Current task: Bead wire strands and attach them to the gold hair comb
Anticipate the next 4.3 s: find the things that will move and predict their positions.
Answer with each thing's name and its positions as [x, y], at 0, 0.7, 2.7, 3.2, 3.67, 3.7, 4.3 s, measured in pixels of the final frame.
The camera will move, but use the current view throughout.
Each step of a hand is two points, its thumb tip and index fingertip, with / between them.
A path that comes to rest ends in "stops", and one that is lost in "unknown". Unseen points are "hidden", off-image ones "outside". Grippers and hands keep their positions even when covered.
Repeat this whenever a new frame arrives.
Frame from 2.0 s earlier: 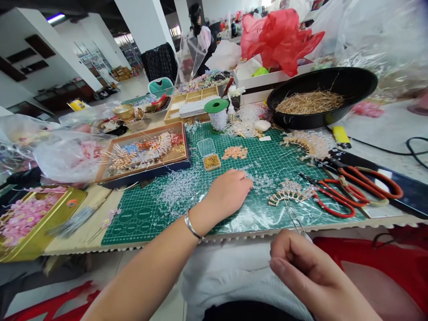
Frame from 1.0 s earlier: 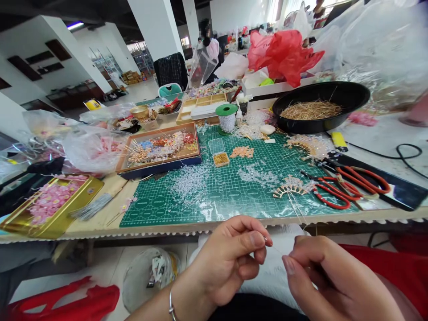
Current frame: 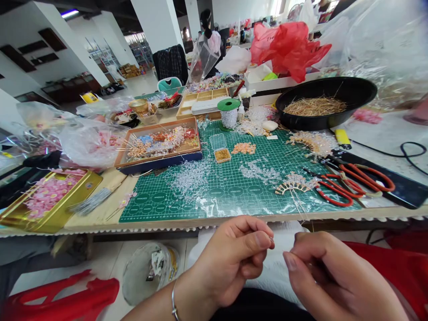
thin beaded wire strand: [281, 252] [279, 251] hidden [281, 257] [275, 254] [274, 252] [291, 234]
left hand: [277, 239]/[269, 241] [275, 236]/[269, 244] [282, 250]/[268, 237] [279, 255]/[265, 241] [283, 263]/[273, 249] [281, 261]/[273, 249] [268, 188]/[270, 189]

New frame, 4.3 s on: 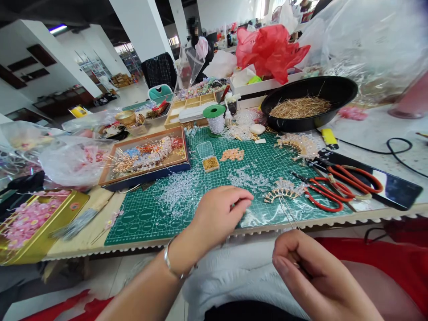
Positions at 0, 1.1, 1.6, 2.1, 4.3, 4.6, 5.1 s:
thin beaded wire strand: [273, 259] [267, 266] [256, 284] [250, 288] [243, 302] [257, 312] [248, 276]
left hand: [251, 204]/[254, 204] [262, 259]/[260, 257] [250, 286]/[248, 276] [251, 299]/[245, 272] [192, 306]/[194, 313] outside/[227, 275] [246, 286]/[245, 300]
right hand: [278, 259]/[279, 278] [273, 271]/[274, 279] [262, 287]/[266, 300] [259, 297]/[262, 310] unknown

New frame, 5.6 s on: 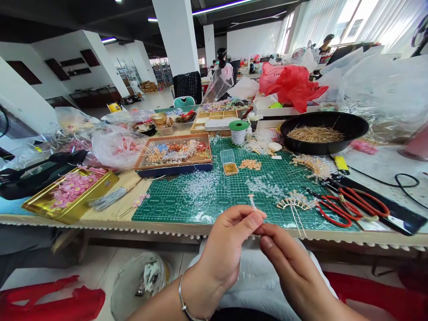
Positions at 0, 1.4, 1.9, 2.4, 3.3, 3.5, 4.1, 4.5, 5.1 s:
thin beaded wire strand: [253, 203] [232, 196] [248, 234] [258, 239] [275, 249] [277, 249] [288, 224] [287, 234] [281, 235]
left hand: [264, 216]/[265, 219] [234, 202]/[233, 208] [249, 245]/[253, 256] [287, 281]/[293, 284] [270, 193]/[269, 200] [269, 193]/[269, 200] [285, 219]/[278, 219] [287, 229]/[277, 223] [280, 233]/[287, 235]

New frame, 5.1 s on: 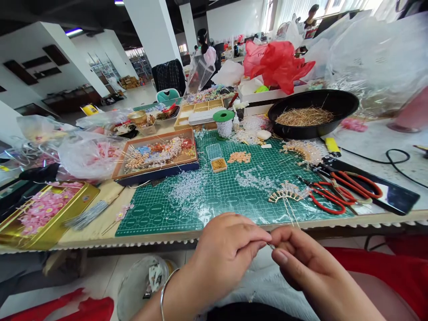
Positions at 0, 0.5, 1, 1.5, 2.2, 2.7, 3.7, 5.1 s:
thin beaded wire strand: [270, 245] [264, 257] [263, 258] [264, 264] [268, 238] [268, 244] [269, 234] [271, 239]
left hand: [269, 244]/[278, 246] [238, 185]/[242, 188] [239, 180]/[244, 183] [233, 183]/[240, 187] [253, 211]/[248, 217] [263, 241]/[258, 242] [256, 187]/[257, 195] [271, 235]/[261, 230]
right hand: [274, 246]/[270, 250] [279, 229]/[281, 248] [273, 228]/[278, 249] [274, 233]/[281, 257] [275, 233]/[282, 251] [276, 261]/[277, 271] [274, 229]/[270, 248] [278, 242]/[283, 264]

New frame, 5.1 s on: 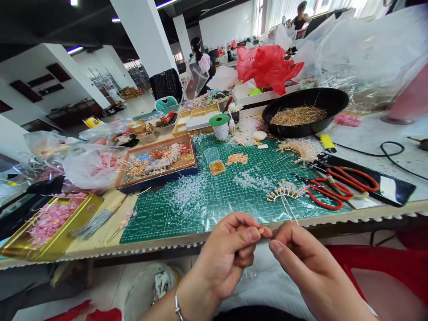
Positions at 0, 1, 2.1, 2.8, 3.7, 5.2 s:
thin beaded wire strand: [265, 236] [261, 243] [259, 222] [259, 215] [264, 226] [253, 250]
left hand: [264, 232]/[255, 228] [261, 244]/[265, 247] [258, 221]/[259, 224] [220, 168]/[218, 163] [246, 193]/[244, 200] [255, 252]/[256, 249]
right hand: [272, 239]/[279, 261] [264, 238]/[261, 250] unknown

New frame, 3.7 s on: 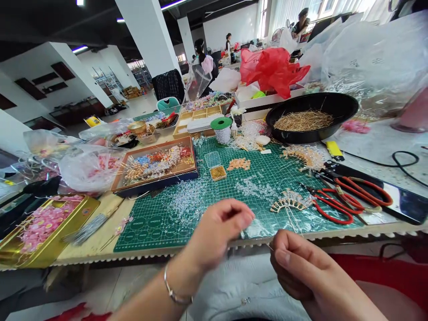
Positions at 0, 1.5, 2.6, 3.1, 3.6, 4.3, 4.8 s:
thin beaded wire strand: [270, 248] [259, 281] [269, 285] [242, 285] [230, 281] [228, 305] [230, 311]
left hand: [250, 208]/[247, 214] [261, 285]/[263, 280] [283, 310]/[284, 282] [248, 285]/[255, 284] [244, 291]/[240, 275] [249, 315]/[240, 299] [251, 319]/[250, 311]
right hand: [273, 243]/[282, 265] [258, 274]/[265, 284] [286, 242]/[292, 271] [349, 262]/[362, 305] [282, 289]/[295, 303] [254, 300]/[257, 320] [253, 303]/[256, 318]

